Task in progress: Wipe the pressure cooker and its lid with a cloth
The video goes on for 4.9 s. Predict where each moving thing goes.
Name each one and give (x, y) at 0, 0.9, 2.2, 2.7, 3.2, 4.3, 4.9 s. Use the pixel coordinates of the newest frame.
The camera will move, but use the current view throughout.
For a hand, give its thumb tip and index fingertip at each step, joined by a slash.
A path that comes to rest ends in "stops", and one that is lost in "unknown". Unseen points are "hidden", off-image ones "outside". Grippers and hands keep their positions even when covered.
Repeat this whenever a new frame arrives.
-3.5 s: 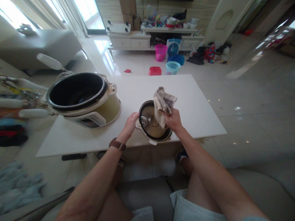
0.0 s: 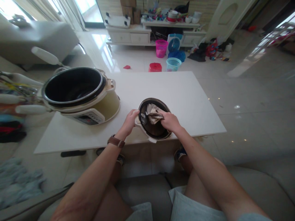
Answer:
beige patterned cloth: (154, 114) (152, 114) (160, 111) (154, 115) (161, 117) (158, 105) (153, 124)
right hand: (162, 119)/(155, 114) (158, 120)/(153, 115) (163, 113)/(157, 110) (158, 119)/(153, 115) (162, 116)/(158, 113) (161, 113)/(158, 107) (160, 131)/(155, 131)

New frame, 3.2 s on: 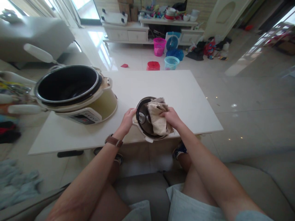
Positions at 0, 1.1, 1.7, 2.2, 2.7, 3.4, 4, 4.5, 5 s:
beige patterned cloth: (159, 115) (156, 104) (151, 123) (156, 106) (154, 115) (163, 99) (150, 111) (148, 113) (148, 112)
right hand: (160, 115)/(155, 112) (159, 112)/(156, 105) (158, 130)/(153, 130) (162, 112)/(158, 108) (156, 121)/(153, 119) (162, 108)/(161, 103) (152, 119)/(146, 111) (152, 122)/(147, 115) (153, 121)/(146, 114)

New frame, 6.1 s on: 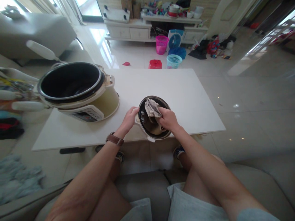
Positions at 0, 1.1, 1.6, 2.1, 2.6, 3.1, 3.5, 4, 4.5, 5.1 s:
beige patterned cloth: (153, 109) (152, 110) (152, 112) (154, 112) (162, 101) (153, 112) (156, 112) (152, 108) (154, 110) (152, 112)
right hand: (157, 115)/(153, 111) (159, 116)/(154, 110) (154, 115)/(149, 111) (157, 117)/(152, 114) (163, 105)/(159, 98) (157, 117)/(152, 112) (157, 109)/(155, 105) (153, 116)/(149, 108) (157, 117)/(152, 110) (156, 121)/(149, 114)

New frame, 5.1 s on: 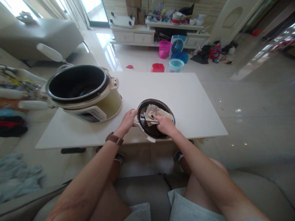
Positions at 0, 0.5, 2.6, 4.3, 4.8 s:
beige patterned cloth: (154, 115) (157, 113) (157, 108) (153, 108) (155, 110)
round pressure cooker lid: (156, 120) (157, 119) (156, 115) (150, 114) (151, 114)
left hand: (139, 110)/(140, 113) (139, 113)/(140, 115) (146, 104)/(154, 104) (157, 117)/(161, 108) (156, 114)/(159, 112)
right hand: (158, 124)/(151, 116) (159, 122)/(152, 116) (165, 101)/(164, 98) (171, 106)/(170, 106) (170, 104)/(170, 105)

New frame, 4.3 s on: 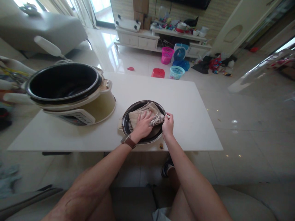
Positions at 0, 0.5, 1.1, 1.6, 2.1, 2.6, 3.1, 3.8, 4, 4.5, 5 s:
beige patterned cloth: (147, 115) (148, 118) (150, 116) (147, 122) (139, 103) (150, 119) (147, 116) (144, 114) (149, 120) (138, 107) (142, 109)
left hand: (151, 125)/(156, 115) (149, 123)/(152, 120) (150, 127)/(158, 116) (142, 122)/(144, 123) (135, 112)/(138, 106) (147, 124)/(153, 120) unknown

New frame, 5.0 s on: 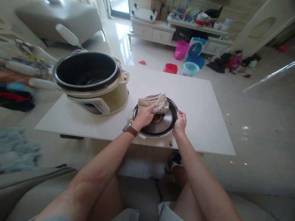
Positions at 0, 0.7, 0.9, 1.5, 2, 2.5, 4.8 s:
beige patterned cloth: (155, 104) (156, 107) (156, 106) (160, 110) (161, 117) (157, 117) (158, 104)
left hand: (152, 113)/(157, 105) (154, 116)/(158, 109) (155, 114)/(158, 109) (159, 120)/(164, 112) (161, 125)/(165, 121) (156, 118)/(159, 118) (150, 112)/(157, 107)

